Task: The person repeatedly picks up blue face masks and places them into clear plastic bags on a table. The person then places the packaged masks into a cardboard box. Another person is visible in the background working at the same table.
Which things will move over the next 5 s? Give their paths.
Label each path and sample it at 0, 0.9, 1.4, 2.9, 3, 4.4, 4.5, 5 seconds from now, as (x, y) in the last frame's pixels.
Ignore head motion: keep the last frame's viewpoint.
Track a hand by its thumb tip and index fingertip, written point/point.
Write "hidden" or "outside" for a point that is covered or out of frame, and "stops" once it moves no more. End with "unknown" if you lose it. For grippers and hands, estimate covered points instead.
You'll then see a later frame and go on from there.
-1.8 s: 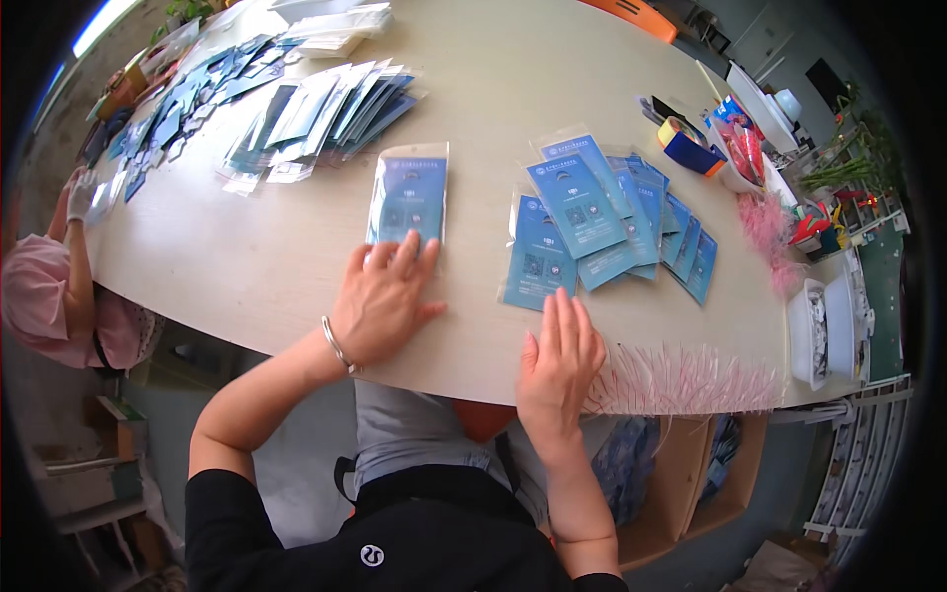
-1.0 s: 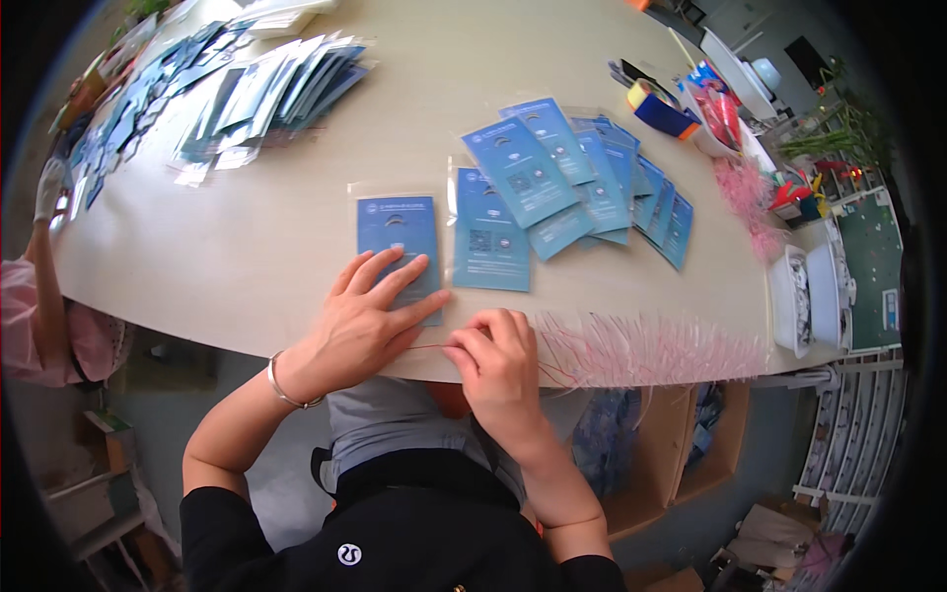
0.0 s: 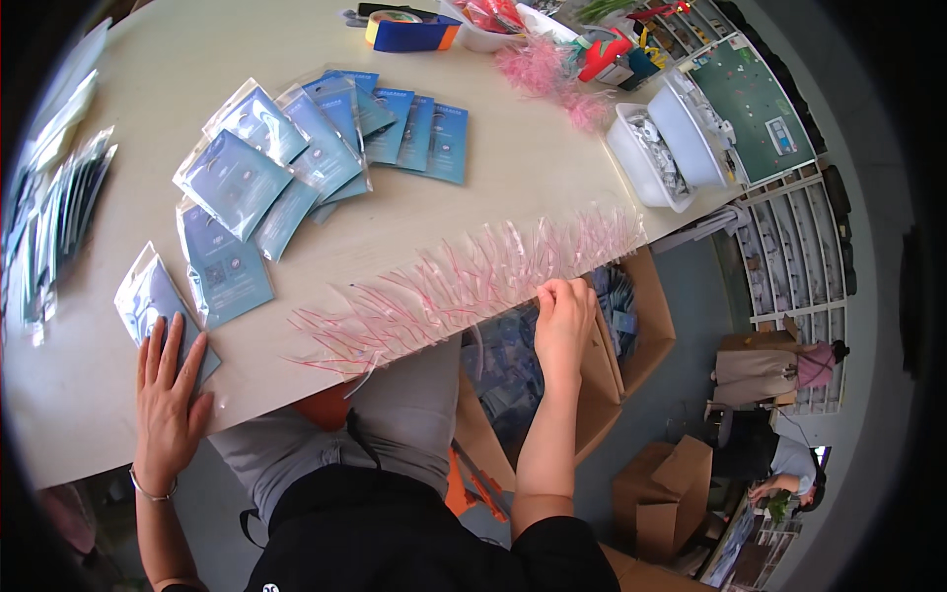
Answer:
blue card in clear plastic bag: (176, 325) (193, 353) (198, 356) (183, 350) (181, 337) (231, 246) stops
right hand: (543, 288)/(547, 289) (288, 415)/(266, 406) (278, 411)/(280, 400) (246, 437)/(232, 391) (240, 428)/(230, 370) (267, 371)/(237, 349) (271, 370)/(244, 351) (276, 389)/(284, 382)

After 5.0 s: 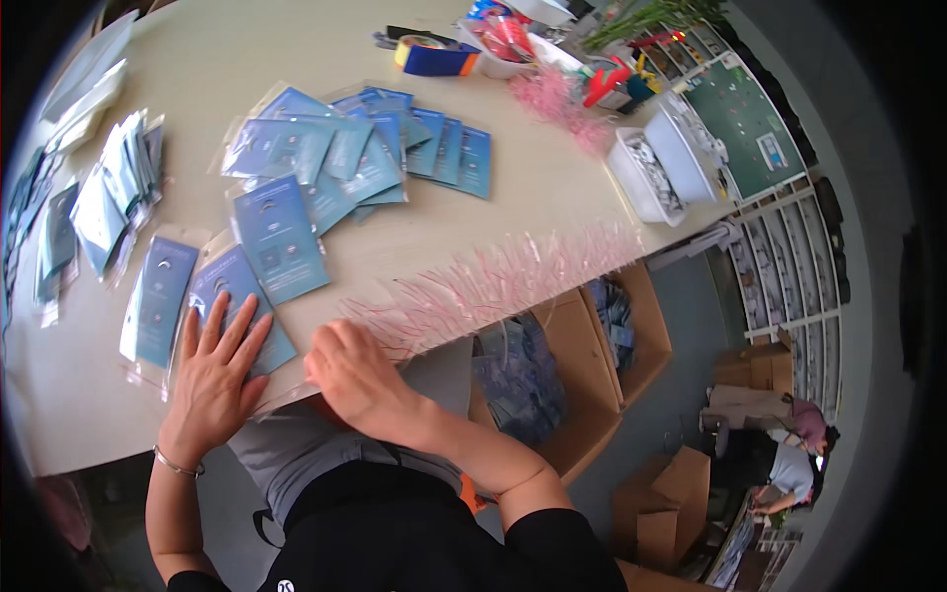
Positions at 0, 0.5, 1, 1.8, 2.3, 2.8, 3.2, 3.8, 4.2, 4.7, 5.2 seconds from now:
blue card in clear plastic bag: (240, 308) (230, 310) (233, 309) (246, 342) (245, 345) (244, 345) (238, 344) (269, 239) (266, 253) stops
blue card in clear plastic bag: (160, 300) (160, 300) (160, 300) (160, 300) (160, 300) (160, 300) (160, 300) (170, 305) (215, 331) (212, 324) (205, 324)
thin red and clear peel-off strip: (290, 391) (600, 276) (601, 263) hidden hidden hidden hidden hidden hidden hidden hidden
thin red and clear peel-off strip: (136, 379) (136, 379) (136, 379) (136, 379) (136, 379) (136, 379) (136, 379) (196, 387) (281, 401) (281, 408) (466, 352)
left hand: (254, 386)/(260, 317) (239, 382)/(240, 312) (244, 380)/(241, 312) (270, 445)/(265, 393) (251, 423)/(235, 419) (246, 424)/(236, 424) (253, 429)/(273, 398) (192, 370)/(174, 322) (269, 391)/(259, 339) (257, 388)/(256, 328) (247, 391)/(247, 329)
right hand: (310, 380)/(319, 372) (590, 290)/(587, 290) (606, 271)/(607, 269) (323, 398)/(314, 391) (313, 395)/(321, 387) (309, 388)/(323, 379) (320, 372)/(328, 366) (300, 311)/(312, 266) (308, 384)/(293, 366) (295, 405)/(300, 399) (458, 367)/(468, 363)

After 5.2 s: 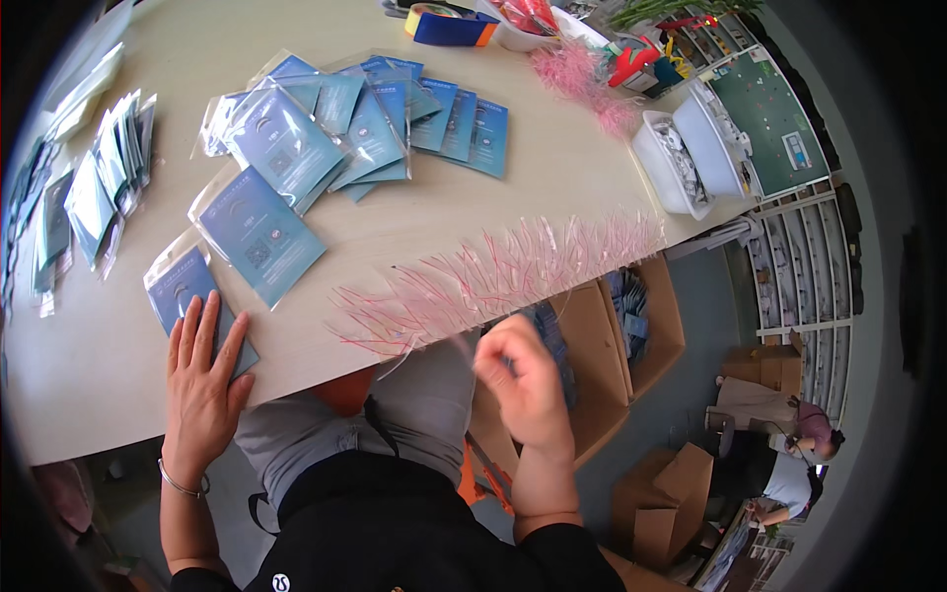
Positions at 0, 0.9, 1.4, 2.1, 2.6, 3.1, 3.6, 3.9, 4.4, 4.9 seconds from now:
blue card in clear plastic bag: (198, 308) (218, 323) (225, 335) (230, 334) (229, 332) (215, 330) (277, 205) (264, 246) stops
blue card in clear plastic bag: hidden hidden hidden hidden hidden hidden (92, 201) (167, 286) (207, 293) (205, 311)
thin red and clear peel-off strip: hidden hidden hidden hidden hidden hidden hidden hidden (273, 354) (274, 383)
left hand: (242, 377)/(243, 313) (264, 399)/(254, 322) (251, 438)/(232, 402) (236, 408)/(221, 410) (228, 406)/(219, 410) (241, 414)/(256, 388) (136, 229)/(109, 193) (239, 378)/(203, 314) (250, 354)/(253, 306) (248, 382)/(255, 336)
right hand: (466, 367)/(477, 363) (361, 382)/(340, 365) (301, 395)/(296, 385) (295, 382)/(305, 373) (296, 378)/(308, 374) (288, 391)/(270, 366) (300, 291)/(320, 238) (280, 341)/(266, 302) (296, 401)/(272, 376) (292, 373)/(295, 366)

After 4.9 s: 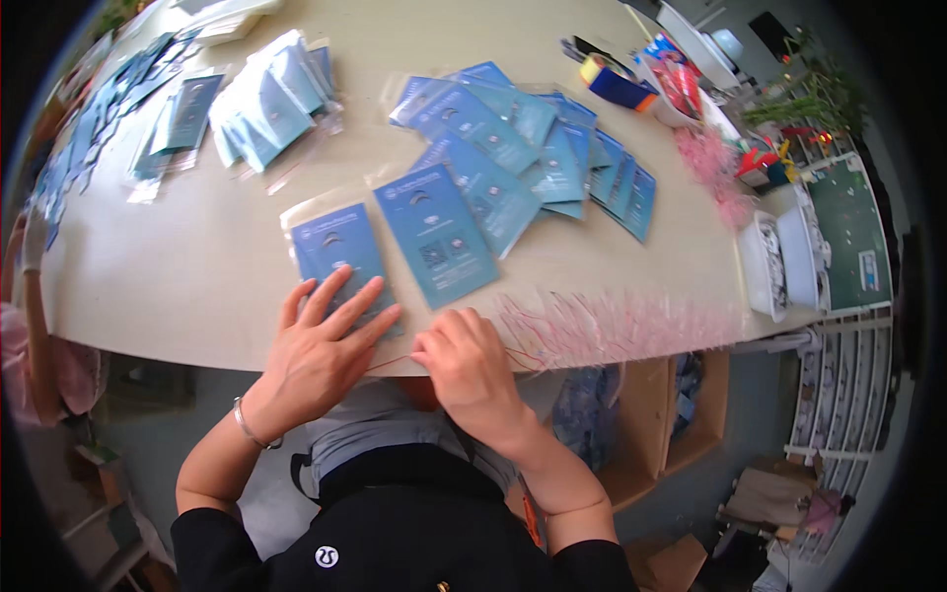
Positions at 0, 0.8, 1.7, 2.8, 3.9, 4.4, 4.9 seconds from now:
blue card in clear plastic bag: (343, 269) (341, 263) (362, 294) (369, 300) (440, 210) (464, 233) (464, 233)
blue card in clear plastic bag: hidden hidden (269, 121) (269, 121) (251, 116) (320, 251) (333, 267)
thin red and clear peel-off strip: (394, 360) (663, 337) hidden hidden hidden hidden hidden
left hand: (364, 350)/(393, 310) (342, 345)/(373, 301) (364, 394)/(381, 349) (333, 371)/(324, 372) (296, 179)/(291, 122) (354, 402)/(369, 348) (366, 339)/(390, 286)
right hand: (418, 356)/(426, 350) (662, 352)/(664, 354) (425, 375)/(412, 357) (417, 363)/(434, 362) (424, 301)/(463, 257) (375, 351)/(366, 309) (434, 340)/(431, 321)

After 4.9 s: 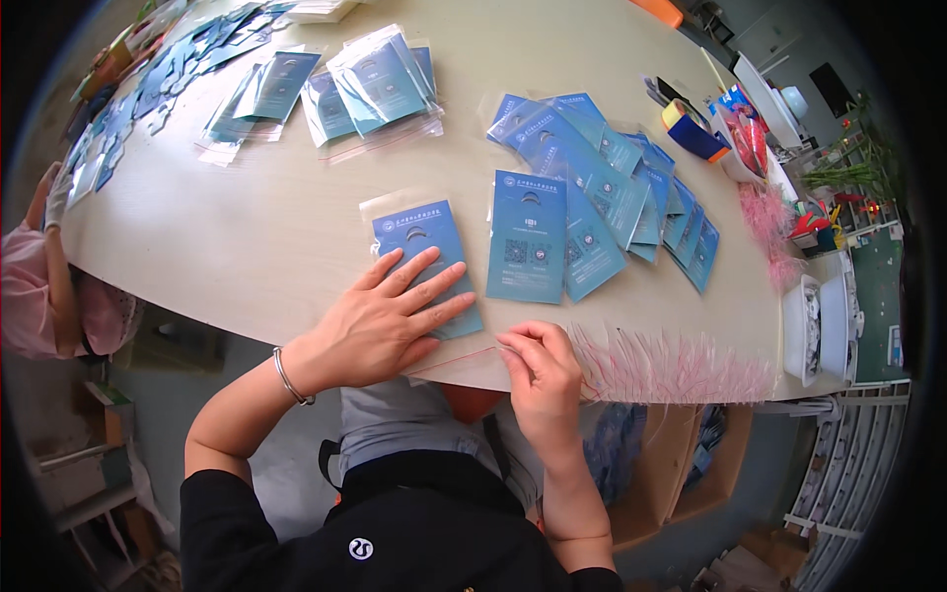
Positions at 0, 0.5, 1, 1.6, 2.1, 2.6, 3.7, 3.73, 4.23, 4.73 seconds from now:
blue card in clear plastic bag: (428, 268) (470, 269) (459, 256) (464, 258) (458, 299) (456, 307) (466, 307) (466, 307) (467, 305) (450, 286)
thin red and clear peel-off strip: (465, 357) (439, 383) (751, 398) (754, 376) hidden hidden hidden hidden hidden hidden
left hand: (435, 343)/(470, 296) (413, 326)/(460, 295) (398, 314)/(440, 274) (402, 319)/(447, 278) (427, 368)/(466, 340) (400, 387)/(398, 367) (413, 371)/(406, 365) (413, 370)/(405, 366) (407, 362)/(416, 349) (407, 363)/(456, 344)
right hand: (502, 354)/(504, 336) (452, 400)/(462, 401) (742, 404)/(738, 405) (744, 388)/(744, 381) (488, 385)/(480, 369) (481, 383)/(496, 379) (494, 376)/(508, 377) (494, 376)/(508, 377) (497, 371)/(516, 369) (448, 384)/(480, 335)

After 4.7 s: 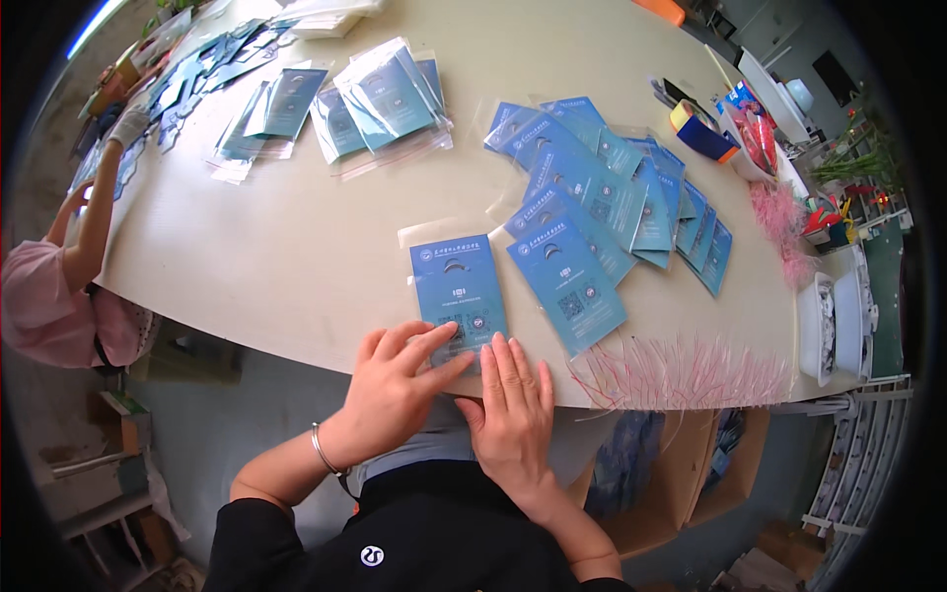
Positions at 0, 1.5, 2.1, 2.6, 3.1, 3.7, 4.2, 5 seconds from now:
blue card in clear plastic bag: (459, 300) (518, 258) stops
blue card in clear plastic bag: (388, 101) (418, 266) (417, 254) (423, 266) (426, 266) (414, 294) (423, 310) (435, 318)
thin red and clear peel-off strip: hidden (456, 352) (435, 344) (444, 353) (763, 400) hidden hidden hidden
left hand: (419, 376)/(467, 357) (428, 343)/(461, 296) (407, 331)/(442, 280) (414, 342)/(449, 291) (400, 336)/(439, 286) (401, 376)/(442, 328) (406, 424)/(458, 357) (389, 394)/(381, 383)
right hand: (460, 396)/(491, 347) (487, 369)/(491, 350) (497, 417)/(511, 413) (468, 360)/(480, 360) (756, 409)/(754, 411) (707, 396)/(724, 378) (483, 397)/(474, 378) (470, 401)/(470, 393)

